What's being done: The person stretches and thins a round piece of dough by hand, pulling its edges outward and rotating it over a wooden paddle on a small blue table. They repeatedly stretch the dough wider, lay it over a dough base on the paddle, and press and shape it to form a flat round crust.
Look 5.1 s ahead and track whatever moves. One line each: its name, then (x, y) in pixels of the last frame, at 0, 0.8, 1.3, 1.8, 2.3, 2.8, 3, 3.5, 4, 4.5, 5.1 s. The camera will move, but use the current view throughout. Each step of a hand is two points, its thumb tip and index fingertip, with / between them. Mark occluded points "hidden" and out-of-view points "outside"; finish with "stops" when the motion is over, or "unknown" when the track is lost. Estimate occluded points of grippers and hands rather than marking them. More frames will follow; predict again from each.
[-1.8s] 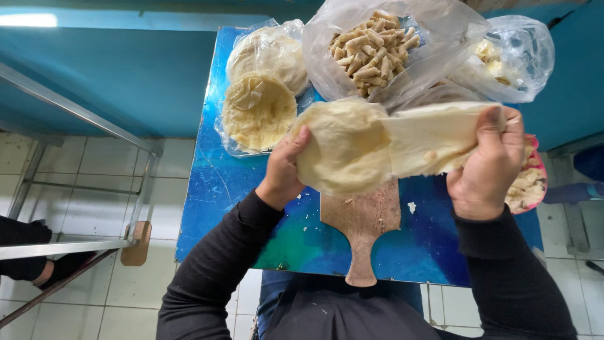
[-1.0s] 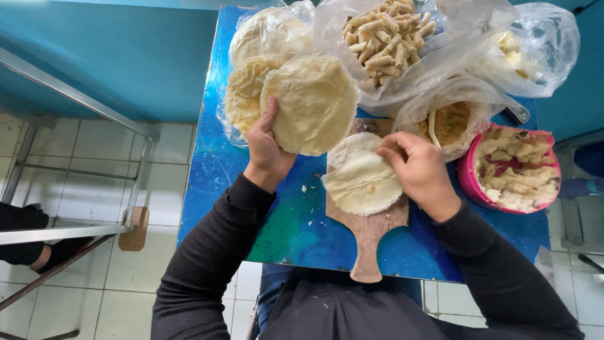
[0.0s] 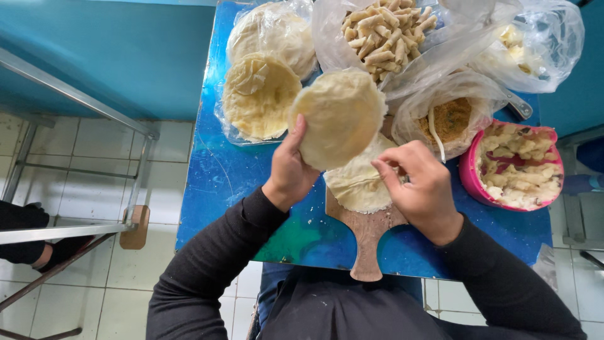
thin stack of round pastry wrappers: (338, 118) (361, 148) (370, 148) (369, 156) (327, 116) (313, 102) (315, 105) (332, 115) (329, 114) (331, 116) (335, 116)
single round pastry wrapper: hidden hidden hidden (426, 117) (509, 117) (363, 177) (365, 176) (373, 174) (375, 174) (376, 180) (376, 180)
left hand: (299, 118)/(329, 108) (355, 171)/(359, 133) (361, 178)/(369, 136) (342, 167)/(364, 131) (295, 129)/(309, 102) (290, 120)/(300, 94) (292, 122)/(303, 98) (310, 130)/(321, 105) (307, 127)/(318, 103) (309, 127)/(318, 103) (316, 126)/(333, 109)
right hand: (375, 165)/(382, 158) (367, 177)/(367, 171) (362, 187)/(376, 161) (456, 109)/(446, 109) (540, 92)/(517, 100) (377, 159)/(378, 134) (381, 157)/(384, 125) (390, 149)/(396, 126) (394, 210)/(393, 201) (398, 215)/(397, 203) (387, 203)/(388, 188)

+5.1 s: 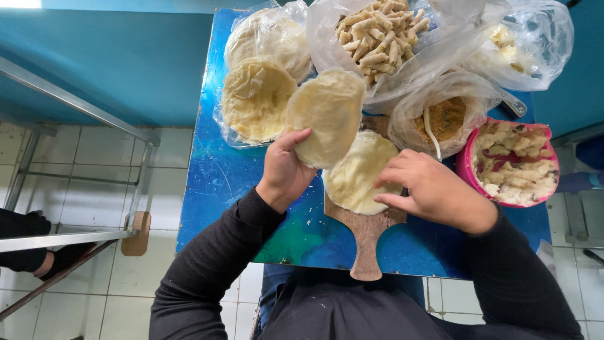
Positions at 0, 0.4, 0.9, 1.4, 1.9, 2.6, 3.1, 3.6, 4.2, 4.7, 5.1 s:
thin stack of round pastry wrappers: (326, 117) (366, 148) (363, 147) (368, 152) (343, 127) (306, 113) (313, 117) (351, 138) (360, 142) (371, 157) (362, 166)
single round pastry wrapper: hidden hidden hidden hidden (444, 110) (363, 177) (364, 172) (369, 184) stops
left hand: (307, 127)/(324, 110) (337, 152)/(361, 127) (359, 165)/(370, 137) (345, 151)/(359, 124) (306, 125)/(323, 110) (280, 114)/(298, 99) (289, 114)/(312, 103) (321, 138)/(353, 126) (354, 167)/(364, 138) (357, 164)/(367, 133) (326, 156)/(355, 145)
right hand: (377, 202)/(379, 188) (347, 184)/(358, 171) (373, 158)/(373, 144) (413, 134)/(407, 134) (496, 102)/(488, 104) (373, 158)/(373, 148) (371, 151)/(375, 125) (350, 184)/(351, 173) (378, 155)/(372, 151) (401, 135)/(402, 133) (457, 104)/(444, 109)

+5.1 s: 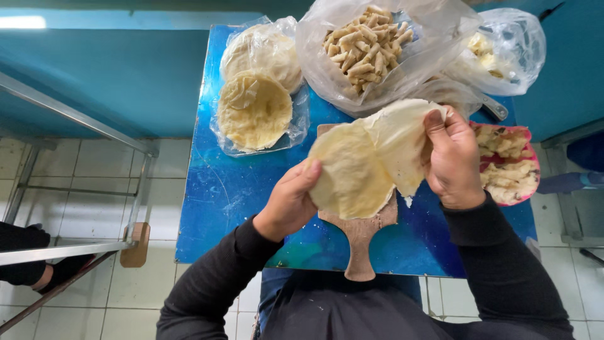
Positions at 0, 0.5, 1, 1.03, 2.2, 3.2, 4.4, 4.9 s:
thin stack of round pastry wrappers: (349, 172) (266, 190) (282, 191) (284, 191) (306, 188) (332, 195) (334, 197) (344, 204)
single round pastry wrapper: (406, 140) (389, 144) (357, 178) (357, 178) (359, 167) stops
left hand: (314, 163)/(343, 152) (231, 206)/(247, 180) (255, 207)/(266, 177) (257, 207)/(268, 177) (289, 209)/(303, 180) (329, 219)/(327, 190) (314, 228)/(331, 210) (340, 234)/(338, 191)
right hand: (435, 112)/(424, 116) (393, 126)/(389, 128) (362, 174)/(360, 130) (363, 175)/(361, 130) (358, 186)/(371, 172) (354, 197)/(347, 198) (343, 238)/(342, 219) (366, 194)/(364, 190)

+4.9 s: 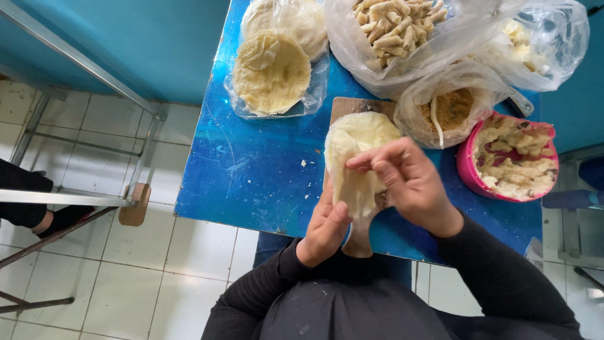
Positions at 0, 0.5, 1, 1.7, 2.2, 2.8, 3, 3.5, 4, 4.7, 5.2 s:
thin stack of round pastry wrappers: (351, 175) (336, 170) (334, 163) (330, 166) (331, 170) (333, 165) (332, 165) (338, 163) (362, 134) (361, 124) (363, 126)
left hand: (342, 205)/(345, 165) (301, 193)/(318, 154) (328, 193)/(339, 165) (298, 188)/(337, 167) (293, 186)/(330, 163) (340, 204)/(334, 170) (347, 206)/(335, 171) (348, 206)/(338, 170) (357, 176)/(365, 137) (356, 165)/(367, 128) (361, 164)/(364, 125)
right hand: (375, 164)/(373, 161) (366, 188)/(360, 172) (344, 209)/(340, 185) (347, 208)/(342, 189) (358, 201)/(351, 183) (357, 203)/(353, 186) (354, 199)/(350, 186) (360, 196)/(356, 186) (374, 165)/(377, 156) (370, 154)/(373, 147) (373, 156)/(376, 144)

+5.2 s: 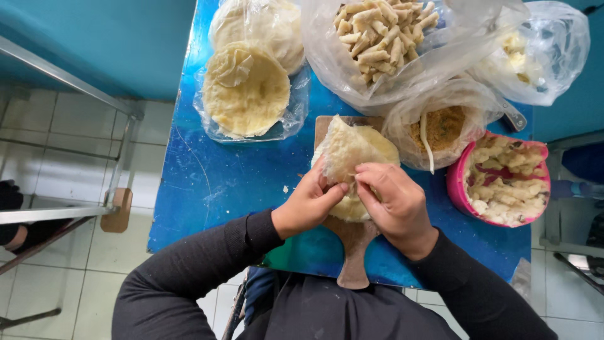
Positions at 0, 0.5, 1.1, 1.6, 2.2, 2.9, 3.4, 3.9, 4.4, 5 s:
thin stack of round pastry wrappers: (347, 151) (341, 155) (337, 140) (337, 144) (339, 147) (337, 151) (339, 156) (342, 156) (349, 164) (341, 165)
left hand: (346, 188)/(349, 146) (332, 181)/(336, 140) (330, 171)/(331, 127) (331, 177)/(332, 135) (335, 188)/(339, 152) (328, 172)/(328, 147) (334, 183)/(341, 162) (329, 179)/(333, 152) (337, 188)/(345, 174) (320, 154)/(340, 148)
right hand: (358, 185)/(361, 175) (376, 160)/(376, 152) (336, 171)/(340, 161) (349, 182)/(345, 172) (349, 172)/(347, 161) (354, 166)/(355, 157) (353, 181)/(363, 177) (355, 184)/(352, 171) (349, 179)/(361, 163) (370, 159)/(365, 163)

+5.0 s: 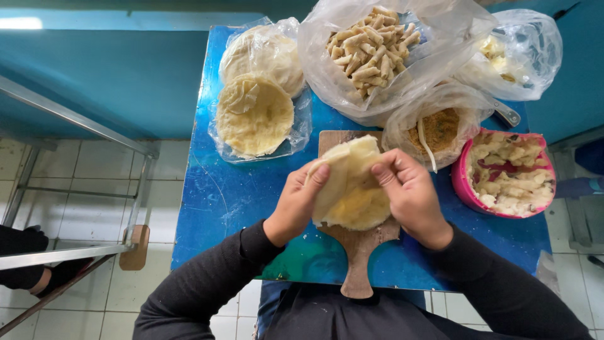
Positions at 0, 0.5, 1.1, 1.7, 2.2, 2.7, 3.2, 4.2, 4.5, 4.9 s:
thin stack of round pastry wrappers: (347, 175) (336, 154) (311, 144) (274, 122) (280, 124) (285, 128) (329, 158) (350, 157) (347, 166) (342, 169)
single round pastry wrapper: hidden (393, 145) (397, 138) (445, 159) (356, 184) (355, 187) (354, 201) stops
left hand: (327, 165)/(345, 160) (292, 135)/(316, 122) (266, 126)/(288, 108) (232, 119)/(251, 102) (243, 120)/(260, 106) (251, 121)/(268, 110) (304, 155)/(324, 139) (341, 190)/(345, 153) (327, 169)/(348, 155) (317, 167)/(336, 152)
right hand: (375, 165)/(370, 170) (421, 131)/(415, 130) (446, 125)/(442, 121) (445, 122)/(448, 130) (360, 156)/(364, 145) (367, 182)/(365, 135) (349, 185)/(354, 174) (352, 183)/(347, 160) (350, 190)/(350, 176) (367, 173)/(370, 150)

